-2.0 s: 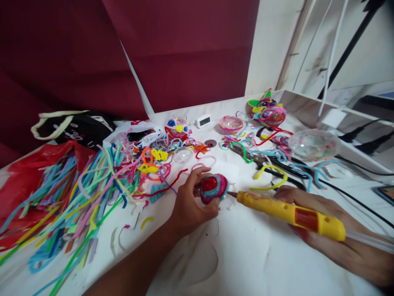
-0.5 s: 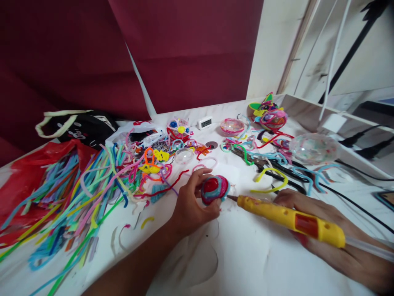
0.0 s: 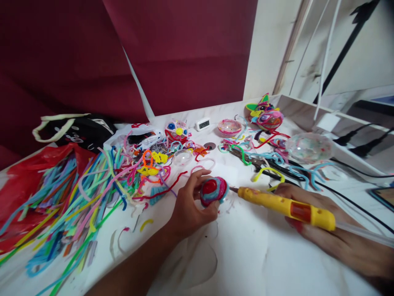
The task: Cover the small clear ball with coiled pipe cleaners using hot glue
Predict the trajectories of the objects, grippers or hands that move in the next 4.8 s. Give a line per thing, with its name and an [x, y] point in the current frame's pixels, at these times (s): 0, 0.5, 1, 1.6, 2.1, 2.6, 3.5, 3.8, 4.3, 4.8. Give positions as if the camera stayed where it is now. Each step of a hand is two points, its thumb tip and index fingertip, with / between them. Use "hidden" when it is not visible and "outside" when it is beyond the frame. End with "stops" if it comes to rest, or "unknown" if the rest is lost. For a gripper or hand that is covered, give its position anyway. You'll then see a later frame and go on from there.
clear ball with coiled pipe cleaners: [214, 191] [206, 182] [201, 177] [210, 186] [211, 190] [212, 192] [211, 191] [210, 190] stops
yellow hot glue gun: [285, 206] [289, 190] [251, 237] stops
yellow pipe cleaner: [275, 172] [275, 172] [275, 172] [251, 189] [223, 195] [224, 196] [231, 194] [230, 193] [234, 189] [235, 189]
left hand: [218, 204]/[211, 175] [210, 192]/[201, 168] [205, 184]/[195, 163] [214, 196]/[206, 171] [216, 203]/[209, 174] [217, 205]/[210, 175] [219, 204]/[213, 179] [218, 202]/[213, 179] [218, 202]/[214, 179] [217, 198]/[213, 179]
right hand: [289, 221]/[276, 208] [289, 205]/[273, 191] [270, 217]/[251, 203] [262, 191]/[257, 192] [237, 199]/[239, 201] [232, 197]/[235, 201] [229, 196]/[235, 198] [229, 196]/[235, 199] [226, 196]/[231, 187] [221, 197]/[227, 186]

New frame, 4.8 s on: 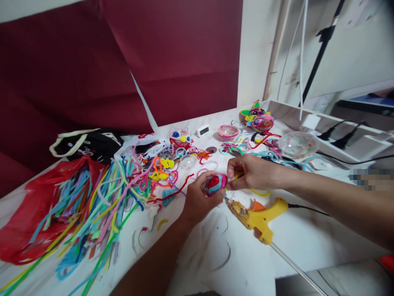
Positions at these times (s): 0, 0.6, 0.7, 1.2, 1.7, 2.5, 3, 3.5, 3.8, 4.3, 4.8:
yellow pipe cleaner: [239, 177] [237, 169] [236, 168] [230, 166] [229, 162] [222, 165] [222, 166] [226, 165] [227, 166] [226, 166] [218, 158]
left hand: [225, 190]/[219, 176] [218, 186]/[214, 173] [217, 184]/[213, 173] [214, 182]/[211, 173] [213, 179]/[210, 173] [210, 183]/[207, 170] [212, 181]/[214, 165] [216, 189]/[221, 168] [219, 189]/[225, 171] [219, 187]/[223, 170] [213, 182]/[216, 165]
right hand: [228, 188]/[232, 180] [225, 177]/[228, 170] [228, 176]/[227, 167] [234, 186]/[231, 181] [230, 194]/[228, 186] [214, 187]/[210, 183] [217, 187]/[214, 184] [222, 184]/[219, 181] [223, 184]/[220, 181] [223, 184]/[219, 180] [216, 178]/[212, 174]

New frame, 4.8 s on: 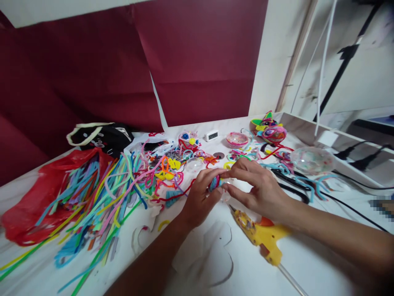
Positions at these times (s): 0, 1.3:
right hand: [227, 185]/[222, 180] [245, 185]/[237, 177]

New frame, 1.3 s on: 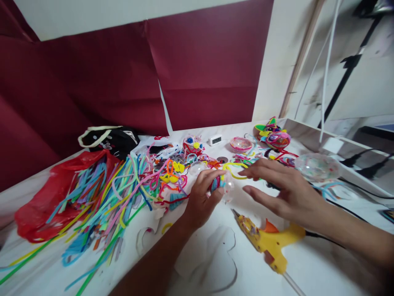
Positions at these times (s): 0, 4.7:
clear ball with coiled pipe cleaners: [220, 186] [230, 196]
yellow hot glue gun: [268, 242] [294, 203]
yellow pipe cleaner: [236, 166] [251, 179]
left hand: [221, 188]/[226, 173] [238, 210]/[244, 191]
right hand: [249, 188]/[242, 181] [295, 200]/[292, 199]

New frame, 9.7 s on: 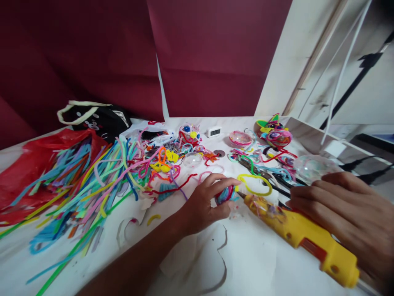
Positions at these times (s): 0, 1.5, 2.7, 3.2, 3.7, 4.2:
yellow hot glue gun: [297, 229] [269, 226] [267, 242] stops
yellow pipe cleaner: [256, 178] [253, 175] [243, 172] [245, 174] stops
left hand: [230, 205]/[239, 186] [227, 196]/[233, 177] [231, 202]/[238, 182] [232, 205]/[240, 185] [231, 206]/[242, 189] [232, 207]/[242, 190]
right hand: [303, 233]/[290, 212] [286, 236]/[270, 223] [236, 202]/[249, 193] [237, 205]/[250, 193] [239, 205]/[251, 192] [241, 199]/[252, 191]

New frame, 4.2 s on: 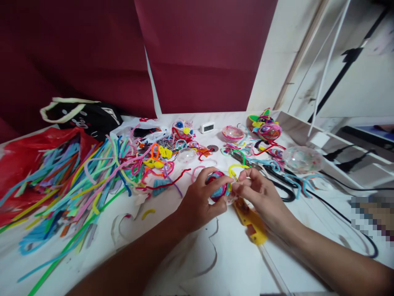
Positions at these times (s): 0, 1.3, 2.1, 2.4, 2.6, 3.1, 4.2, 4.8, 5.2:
yellow pipe cleaner: [235, 167] [238, 168] [245, 168] [245, 166] [246, 167] [248, 166] [241, 170] stops
left hand: [222, 197]/[231, 180] [222, 197]/[233, 183] [222, 199]/[236, 186] stops
right hand: [230, 189]/[241, 181] [231, 189]/[241, 182] [232, 193]/[244, 191] [233, 193]/[246, 195] [234, 191]/[247, 197] [235, 196]/[251, 195] [234, 192]/[244, 190] [233, 194]/[243, 189] [234, 198]/[243, 189]

